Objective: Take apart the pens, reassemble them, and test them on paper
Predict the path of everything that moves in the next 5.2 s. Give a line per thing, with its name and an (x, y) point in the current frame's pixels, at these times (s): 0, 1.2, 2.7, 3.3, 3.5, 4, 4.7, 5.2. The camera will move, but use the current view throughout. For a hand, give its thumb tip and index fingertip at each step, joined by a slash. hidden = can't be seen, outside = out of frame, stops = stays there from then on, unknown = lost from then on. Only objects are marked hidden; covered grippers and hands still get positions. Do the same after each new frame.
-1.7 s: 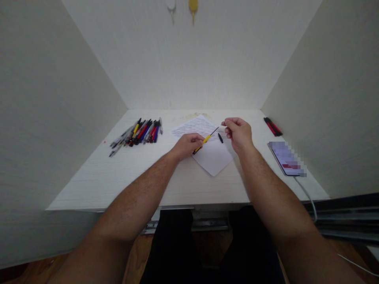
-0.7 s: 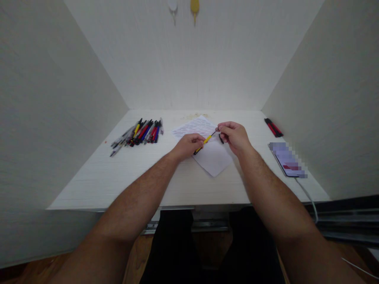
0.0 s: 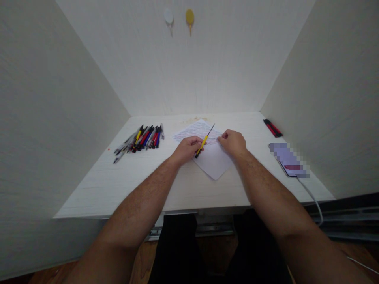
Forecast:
black pen grip tip: hidden (212, 131) (227, 124) (225, 125) (223, 127) (214, 134) stops
right hand: (219, 139)/(223, 139) (212, 133)/(215, 133) (229, 117)/(231, 120) (229, 121)/(231, 121) (226, 123)/(228, 122) (216, 130)/(218, 129) stops

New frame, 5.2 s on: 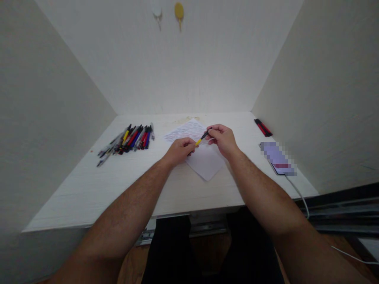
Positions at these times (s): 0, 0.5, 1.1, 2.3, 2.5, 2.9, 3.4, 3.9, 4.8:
right hand: (207, 131)/(208, 130) (207, 129)/(208, 131) (206, 132)/(206, 132) (204, 133)/(211, 138) (204, 134)/(211, 140) (206, 129)/(212, 144) (208, 133)/(206, 130) (205, 134)/(211, 137) (205, 134)/(208, 137)

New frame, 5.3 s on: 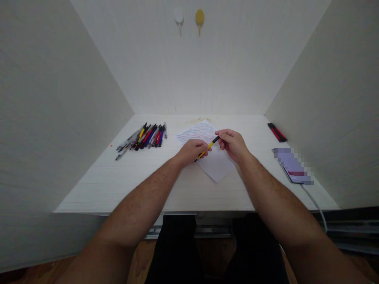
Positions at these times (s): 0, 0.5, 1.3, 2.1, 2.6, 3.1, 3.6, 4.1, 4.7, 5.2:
yellow pen barrel: (210, 146) (210, 147) (210, 146) (203, 141) (202, 141) (202, 140) (203, 143) (234, 129) (224, 137) (226, 136)
black pen grip tip: (216, 140) (215, 140) (215, 140) (198, 125) (197, 125) (197, 125) (202, 127) (218, 137) (211, 146) (213, 146)
left hand: (210, 146)/(210, 151) (212, 149)/(208, 151) (212, 148)/(208, 151) (205, 137)/(204, 140) (204, 137)/(203, 141) (203, 137)/(203, 141) (207, 141)/(205, 144) (191, 144)/(194, 140) stops
right hand: (217, 134)/(218, 136) (217, 135)/(220, 139) (216, 134)/(218, 138) (210, 143)/(210, 134) (204, 157)/(201, 135) (204, 158)/(201, 136) (208, 151)/(202, 133) (219, 134)/(218, 133) (211, 144)/(211, 145) (213, 144)/(213, 145)

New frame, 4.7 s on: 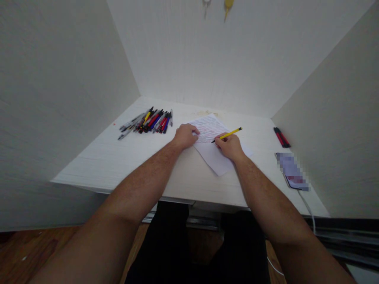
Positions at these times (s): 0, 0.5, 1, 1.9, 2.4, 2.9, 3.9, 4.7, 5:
yellow pen barrel: (230, 133) (233, 133) (234, 133) (236, 132) (233, 134) (235, 132) (229, 137) (223, 135) (223, 134)
black pen grip tip: (216, 140) (218, 141) (219, 140) (221, 140) (217, 140) (220, 140) (230, 125) (235, 124) (235, 124)
left hand: (197, 137)/(199, 134) (197, 137)/(199, 135) (197, 137)/(199, 135) (197, 137)/(199, 135) (197, 137)/(199, 135) (197, 137)/(199, 135) (196, 137)/(199, 135) (213, 146)/(211, 144) (212, 143)/(209, 143)
right hand: (216, 139)/(216, 140) (218, 138)/(217, 140) (220, 138)/(218, 140) (223, 137)/(221, 140) (219, 139)/(218, 139) (221, 137)/(219, 140) (228, 132)/(228, 123) (229, 127)/(234, 126) (228, 127)/(233, 127)

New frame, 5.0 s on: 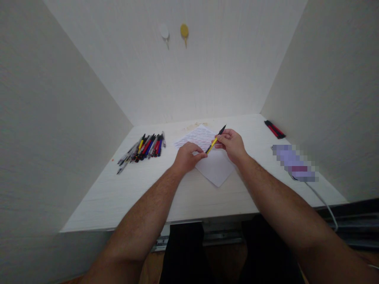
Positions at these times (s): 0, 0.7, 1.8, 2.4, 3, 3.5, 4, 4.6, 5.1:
yellow pen barrel: (214, 143) (213, 142) (235, 126) (265, 129) (266, 130) (265, 130) (267, 131) (270, 133) (270, 133)
black pen grip tip: (222, 130) (224, 129) (236, 112) (260, 124) (260, 124) (261, 124) (262, 124) stops
left hand: (206, 154)/(203, 154) (205, 152)/(205, 153) (204, 155)/(205, 153) (204, 154)/(203, 153) (203, 154)/(203, 153) (203, 154)/(203, 153) (203, 154)/(204, 154) (202, 156)/(203, 153) (182, 146)/(181, 145)
right hand: (216, 135)/(221, 134) (214, 138)/(218, 138) (233, 130)/(238, 131) (269, 135)/(274, 131) (270, 135)/(275, 132) (271, 133)/(274, 131) (261, 130)/(264, 130) (220, 140)/(221, 142) (218, 142)/(219, 143)

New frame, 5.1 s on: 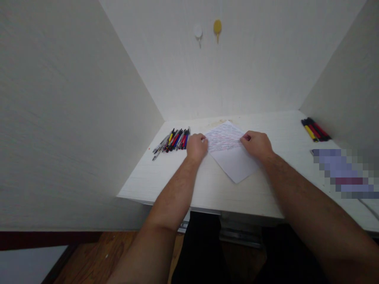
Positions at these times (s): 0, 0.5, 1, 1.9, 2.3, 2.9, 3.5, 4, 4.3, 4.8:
blue pen with black grip: (185, 140) hidden hidden (233, 141) stops
left hand: (206, 140)/(205, 140) (187, 142)/(187, 141) (186, 143)/(185, 142) (225, 149)/(230, 147) (229, 151)/(231, 148) (228, 149)/(230, 148) (229, 148)/(234, 150) (229, 149)/(226, 146) (230, 150)/(229, 149) (230, 149)/(230, 149)
right hand: (243, 139)/(243, 140) (242, 139)/(243, 141) (242, 139)/(243, 141) (240, 127)/(245, 134) (240, 127)/(245, 134) (241, 126)/(246, 133) (241, 127)/(240, 129) (236, 131)/(241, 135) (235, 132)/(240, 136) (237, 134)/(235, 130)

